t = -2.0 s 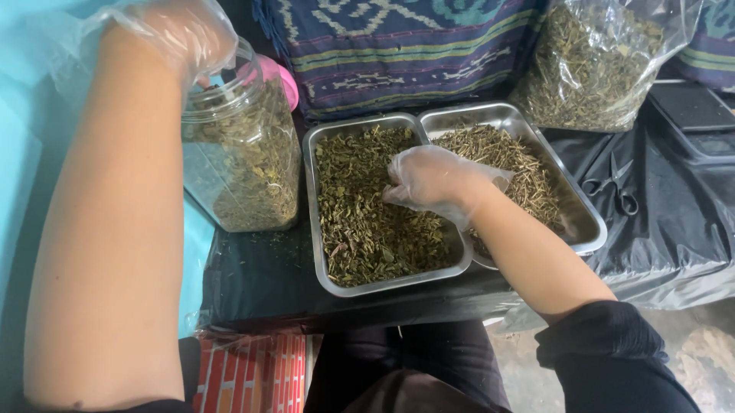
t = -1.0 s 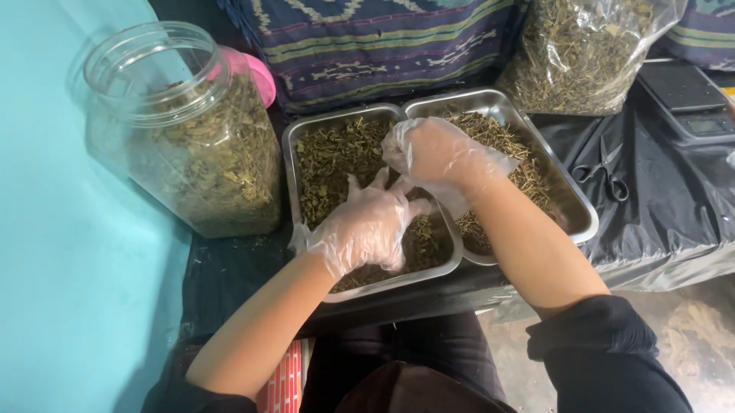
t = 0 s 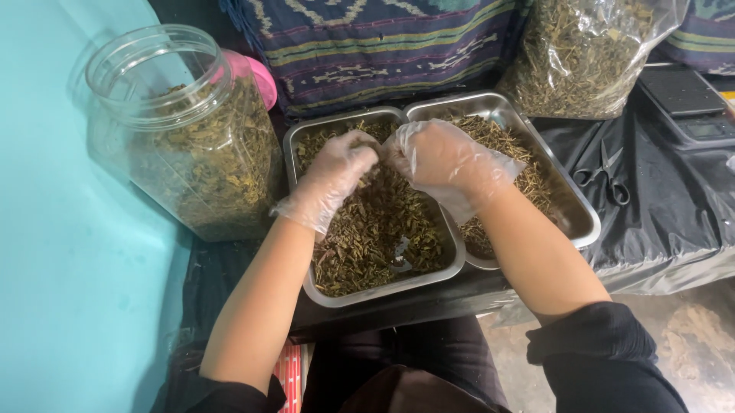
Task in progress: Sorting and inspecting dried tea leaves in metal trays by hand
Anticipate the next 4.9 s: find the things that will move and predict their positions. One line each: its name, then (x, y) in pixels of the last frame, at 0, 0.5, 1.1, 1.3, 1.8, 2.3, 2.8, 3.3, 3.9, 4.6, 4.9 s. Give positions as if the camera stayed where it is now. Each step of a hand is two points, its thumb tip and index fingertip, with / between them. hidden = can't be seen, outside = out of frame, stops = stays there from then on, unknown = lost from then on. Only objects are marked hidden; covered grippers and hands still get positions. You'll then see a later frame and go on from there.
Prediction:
handful of dried tea leaves: (365, 163) (359, 162) (366, 169) (367, 170) (369, 174) (372, 177) (371, 180) (368, 174) (364, 179) (356, 177) (362, 177)
left hand: (377, 159)/(380, 153) (360, 135)/(367, 138) (348, 115)/(377, 133) (354, 117)/(357, 126) (358, 123)/(370, 133) (356, 124)/(401, 148) (359, 126)/(388, 145) (355, 125)/(396, 150) (364, 123)/(385, 140) (344, 140)/(356, 150) (345, 141)/(359, 147)
right hand: (399, 164)/(406, 158) (391, 159)/(404, 163) (401, 125)/(385, 120) (384, 138)/(367, 128) (389, 150)/(374, 149) (434, 129)/(420, 130) (392, 153)/(379, 150) (439, 134)/(440, 139) (375, 157)/(371, 154) (378, 178)/(366, 177) (388, 154)/(372, 164)

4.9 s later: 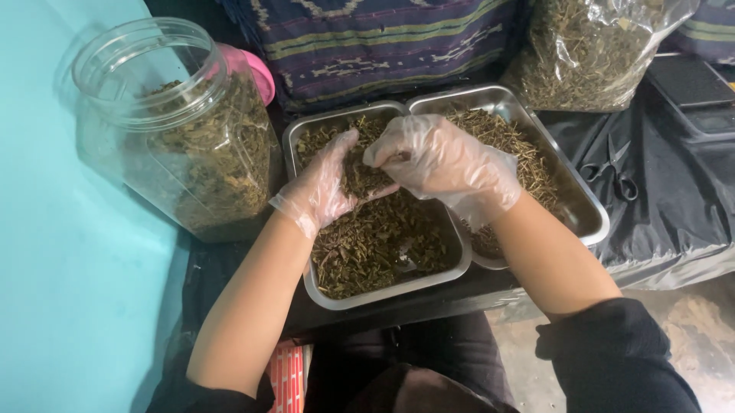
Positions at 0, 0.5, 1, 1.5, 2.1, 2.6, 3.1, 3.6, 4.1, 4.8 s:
left hand: (346, 138)/(359, 144) (355, 131)/(358, 134) (376, 122)/(386, 128) (332, 190)/(362, 145) (356, 132)/(375, 142) (337, 139)/(357, 152) (345, 134)/(363, 145) (349, 135)/(374, 145) (353, 127)/(381, 140) (352, 130)/(380, 141)
right hand: (391, 153)/(374, 163) (424, 122)/(419, 115) (398, 161)/(380, 152) (379, 156)/(375, 156) (404, 148)/(398, 139) (378, 187)/(376, 171) (385, 148)/(380, 158) (399, 146)/(390, 145) (379, 173)/(374, 168) (392, 151)/(380, 154)

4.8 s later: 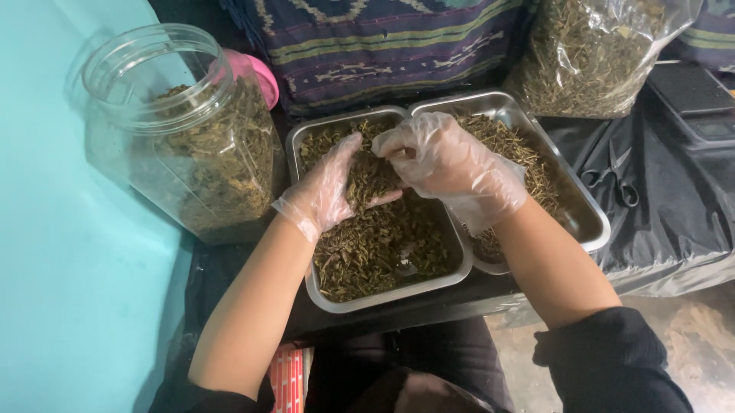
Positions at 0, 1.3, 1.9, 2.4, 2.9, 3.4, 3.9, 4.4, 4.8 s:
left hand: (355, 134)/(382, 145) (356, 128)/(377, 143) (352, 136)/(368, 151) (359, 131)/(395, 147) (351, 136)/(370, 148) (350, 137)/(368, 152) (365, 135)/(376, 138) (356, 133)/(379, 151) (382, 146)/(389, 156)
right hand: (394, 154)/(383, 157) (399, 161)/(384, 161) (378, 179)/(367, 180) (426, 123)/(411, 129) (375, 183)/(371, 179) (375, 161)/(375, 163) (433, 123)/(418, 121) (384, 168)/(370, 164) (416, 133)/(409, 143)

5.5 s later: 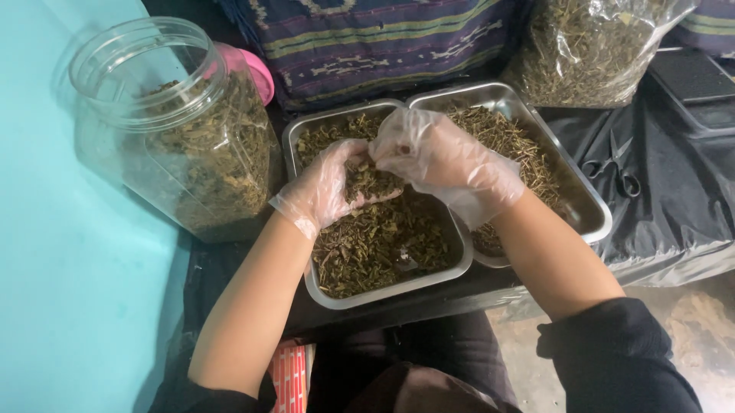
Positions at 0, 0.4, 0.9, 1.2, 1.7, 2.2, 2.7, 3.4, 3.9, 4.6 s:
left hand: (369, 135)/(367, 150) (361, 141)/(397, 142) (372, 143)/(370, 147) (362, 151)/(358, 154) (366, 144)/(368, 151) (364, 142)/(372, 149) (356, 144)/(371, 151) (367, 140)/(377, 150) (370, 143)/(395, 150) (359, 136)/(368, 148)
right hand: (383, 158)/(383, 156) (424, 121)/(425, 118) (381, 159)/(384, 149) (398, 148)/(393, 141) (395, 156)/(391, 154) (386, 163)/(388, 153) (384, 170)/(387, 166) (398, 152)/(387, 152) (421, 134)/(419, 137) (353, 189)/(351, 170)

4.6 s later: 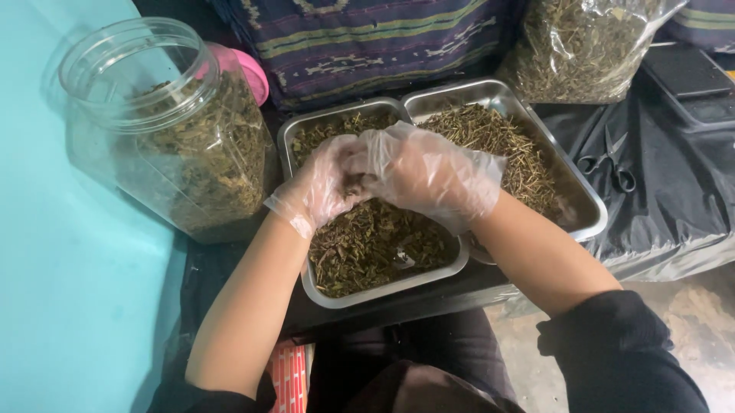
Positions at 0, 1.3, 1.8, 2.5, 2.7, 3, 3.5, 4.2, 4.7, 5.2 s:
handful of dried tea leaves: (355, 181) (367, 172) (363, 175) (353, 169) (334, 154) (319, 118) hidden hidden hidden hidden
left hand: (353, 135)/(363, 147) (357, 131)/(381, 139) (358, 133)/(384, 140) (350, 134)/(383, 144) (332, 112)/(352, 128) (316, 65)/(328, 96) outside (182, 54)/(166, 65) (190, 47)/(176, 70) (175, 35)/(173, 52)
right hand: (347, 188)/(346, 169) (387, 158)/(368, 149) (383, 171)/(361, 158) (400, 147)/(398, 150) (389, 166)/(399, 168) (387, 172)/(387, 173) (385, 174)/(372, 172) stops

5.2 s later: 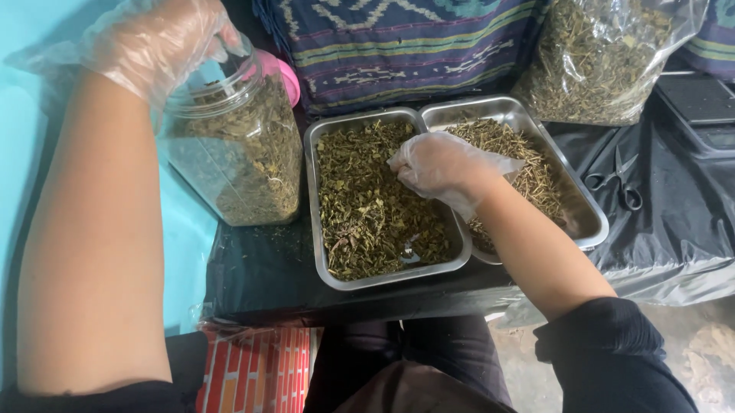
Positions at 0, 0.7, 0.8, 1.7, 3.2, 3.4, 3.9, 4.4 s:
small clump of dried tea leaves: hidden hidden hidden hidden (381, 169) (384, 169) (369, 153) (377, 164)
left hand: (234, 42)/(230, 55) (270, 9)/(257, 56) (267, 5)/(251, 59) (263, 17)/(250, 38) (372, 124)/(407, 150) (371, 120)/(406, 147) (353, 121)/(381, 132) (362, 125)/(392, 141)
right hand: (402, 175)/(391, 172) (395, 174)/(384, 170) (398, 175)/(387, 170) (400, 181)/(391, 173) (377, 161)/(356, 147) (390, 150)/(370, 132) (391, 217)/(370, 196) (385, 153)/(374, 146)

